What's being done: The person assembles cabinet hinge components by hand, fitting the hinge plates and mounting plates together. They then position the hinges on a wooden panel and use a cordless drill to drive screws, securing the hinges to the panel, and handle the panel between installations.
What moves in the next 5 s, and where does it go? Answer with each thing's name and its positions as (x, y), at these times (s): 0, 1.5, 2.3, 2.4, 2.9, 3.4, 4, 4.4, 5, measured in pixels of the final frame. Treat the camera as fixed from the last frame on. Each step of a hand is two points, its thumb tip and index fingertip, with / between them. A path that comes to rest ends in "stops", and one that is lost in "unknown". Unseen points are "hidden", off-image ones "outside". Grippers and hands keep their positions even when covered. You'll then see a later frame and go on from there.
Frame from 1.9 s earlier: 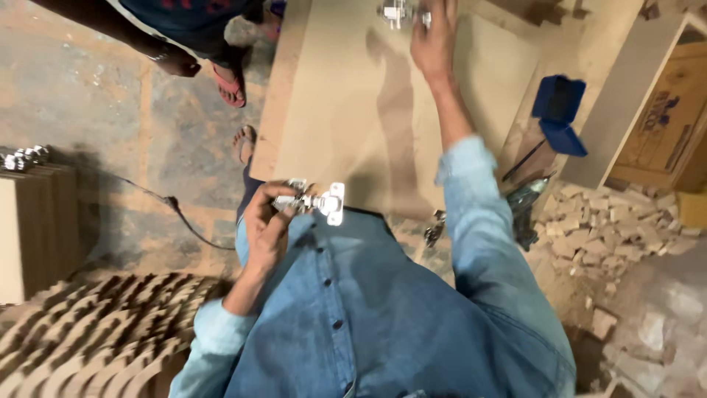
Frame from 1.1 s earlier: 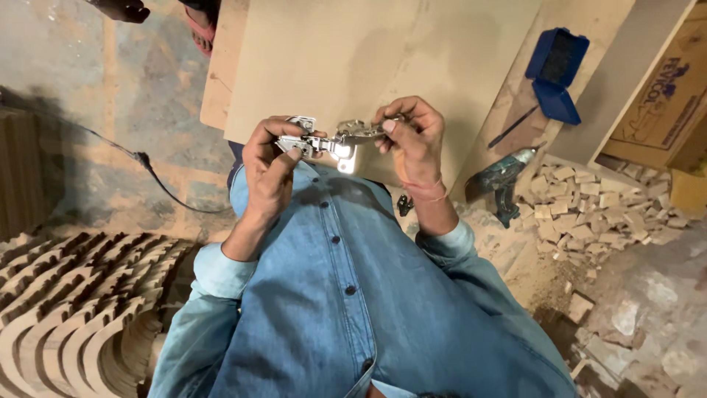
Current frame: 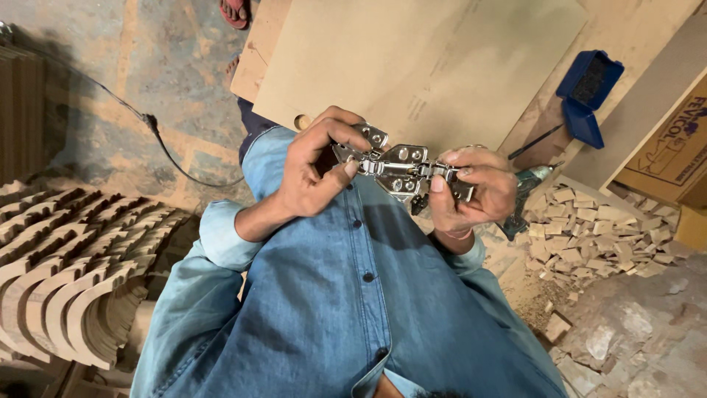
metal cabinet hinge: (362, 161) (375, 150) (380, 150) (392, 153) (399, 144) (383, 137) (404, 147) (398, 155) (400, 152)
metal cabinet hinge: (420, 170) (433, 161) (440, 160) (473, 134) (412, 80) stops
left hand: (350, 167)/(360, 147) (364, 160)/(379, 138) (364, 159)/(378, 138) (362, 154)/(376, 133) (372, 148)/(386, 127) (377, 144)/(388, 124) (380, 159)/(386, 119) (377, 151)/(381, 111) (379, 157)/(384, 107)
right hand: (438, 172)/(469, 171) (448, 175)/(478, 176) (463, 167)/(489, 170) (488, 148)/(509, 151) (427, 97)/(442, 79) (383, 166)/(397, 129) (398, 166)/(416, 142) (400, 175)/(413, 141) (400, 174)/(408, 140)

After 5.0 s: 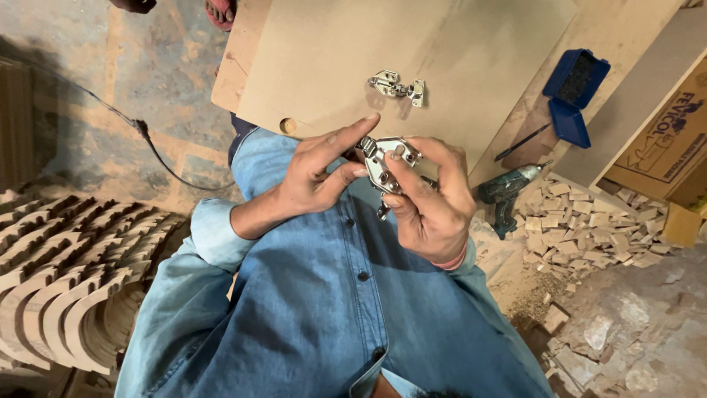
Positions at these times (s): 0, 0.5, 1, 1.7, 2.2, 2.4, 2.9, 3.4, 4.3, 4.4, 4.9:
metal cabinet hinge: (384, 164) (384, 167) (370, 145) (376, 155) (366, 153) (364, 154) (364, 156) (357, 162) (349, 191) stops
left hand: (365, 168)/(368, 119) (366, 169)/(369, 128) (361, 164)/(364, 102) (366, 138)/(372, 107) (359, 133)/(364, 112) (359, 136)/(368, 109) (358, 127)/(358, 112) (355, 138)/(353, 122) (351, 181)/(354, 155) (343, 197)/(354, 153) (338, 206)/(358, 146)
right hand: (384, 187)/(391, 154) (376, 192)/(384, 160) (356, 167)/(377, 134) (392, 149)/(379, 135) (379, 140)/(364, 140) (376, 144)/(362, 140) (384, 133)/(370, 143) (373, 145)/(356, 142) (358, 177)/(363, 177) (361, 179)/(369, 179) (369, 175)/(372, 186)

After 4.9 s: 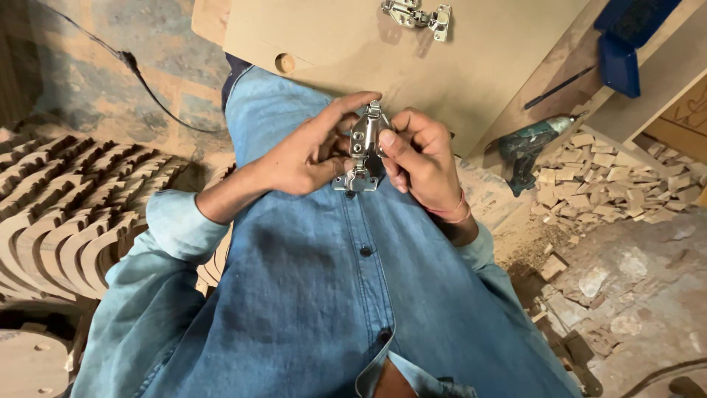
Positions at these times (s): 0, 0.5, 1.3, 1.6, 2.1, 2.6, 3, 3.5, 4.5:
metal cabinet hinge: (365, 146) (362, 144) (361, 139) (361, 138) (366, 133) (390, 82) (387, 91) (398, 102) (419, 125)
left hand: (349, 167)/(375, 96) (352, 164)/(370, 91) (356, 129)/(363, 90) (355, 126)/(362, 90) (355, 122)/(360, 88) (379, 97)/(378, 65) (375, 94)/(378, 77) (397, 115)/(395, 53) (410, 179)/(421, 54)
right hand: (386, 133)/(390, 145) (381, 122)/(383, 136) (382, 123)/(374, 111) (376, 129)/(365, 102) (383, 127)/(365, 113) (399, 92)/(382, 92) (400, 93)/(388, 101) (423, 97)/(411, 97) (449, 115)/(434, 130)

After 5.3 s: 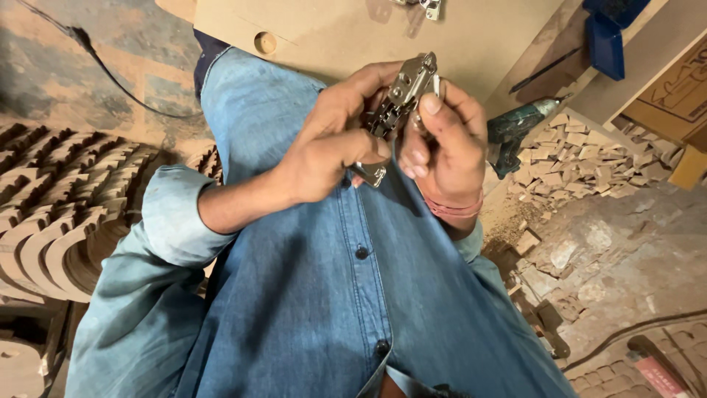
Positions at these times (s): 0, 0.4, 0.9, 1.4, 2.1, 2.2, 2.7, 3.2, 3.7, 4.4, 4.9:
metal cabinet hinge: (399, 105) (398, 96) (404, 98) (400, 101) (398, 110) (399, 112) (368, 138) (364, 133) (363, 134) (359, 139) (374, 160)
left hand: (374, 148)/(415, 68) (376, 146)/(406, 52) (373, 155)/(411, 64) (373, 156)/(405, 66) (372, 165)/(406, 71) (369, 165)/(405, 73) (362, 176)/(379, 102) (362, 156)/(372, 105) (369, 155)/(376, 105) (363, 147)/(370, 122) (381, 170)/(366, 134)
right hand: (437, 99)/(414, 114) (443, 103)/(416, 110) (437, 95)/(418, 104) (429, 101)/(408, 112) (426, 113)/(408, 119) (424, 113)/(407, 121) (387, 140)/(389, 146) (374, 144)/(380, 144) (378, 140)/(388, 148) (369, 151)/(376, 151) (400, 141)/(391, 135)

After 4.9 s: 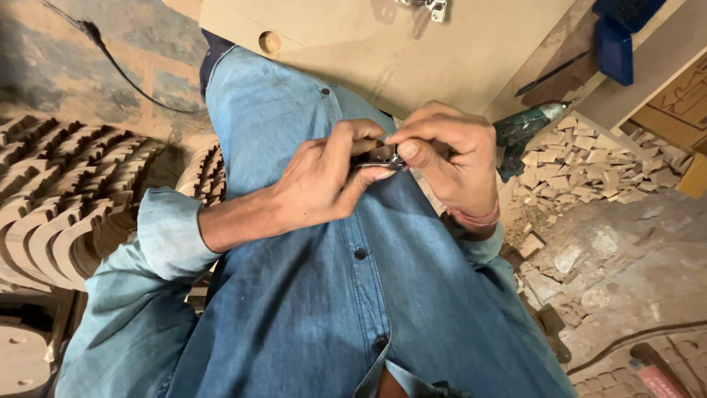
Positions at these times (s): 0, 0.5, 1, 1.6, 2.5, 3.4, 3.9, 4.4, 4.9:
metal cabinet hinge: (379, 159) (381, 166) (380, 153) (379, 147) (384, 141) (347, 112) (322, 113) (319, 111) (306, 95)
metal cabinet hinge: (424, 3) (424, 3) (424, 3) (424, 3) (424, 3) (424, 3) (424, 3) (423, 13) (359, 97)
left hand: (385, 169)/(371, 133) (384, 175)/(369, 153) (383, 160)/(369, 142) (384, 150)/(371, 135) (386, 150)/(378, 131) (350, 111)/(355, 67) (328, 109)/(321, 68) (321, 99)/(312, 60) (320, 91)/(310, 47)
right hand: (405, 141)/(395, 135) (401, 145)/(400, 153) (400, 129)/(401, 142) (400, 121)/(399, 134) (400, 144)/(410, 129) (359, 127)/(360, 98) (339, 138)/(338, 121) (424, 13)/(424, 8) (381, 103)/(381, 86)

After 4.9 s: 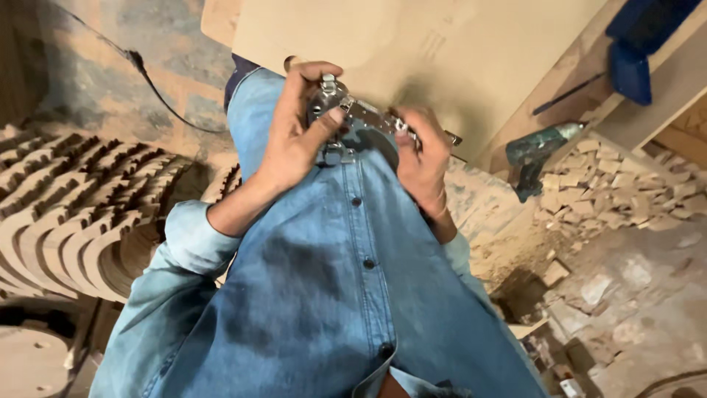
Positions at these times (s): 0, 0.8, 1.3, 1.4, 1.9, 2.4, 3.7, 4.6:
metal cabinet hinge: (330, 117) (341, 147) (343, 159) (344, 161) (350, 150) (351, 145) (376, 162) (385, 175)
metal cabinet hinge: (381, 119) (384, 149) (385, 165) (386, 168) (423, 127) (458, 18) (458, 18) hidden
left hand: (343, 114)/(335, 73) (341, 129)/(360, 102) (350, 127)/(370, 114) (348, 131)/(370, 117) (356, 136)/(369, 108) (362, 134)/(357, 111) (387, 167)/(383, 158) (398, 178)/(392, 175)
right hand: (402, 125)/(402, 109) (413, 147)/(413, 146) (412, 192)/(410, 177) (415, 191)/(410, 180) (460, 136)/(467, 109) (430, 53)/(436, 34) (395, 132)/(404, 146) (410, 154)/(417, 163)

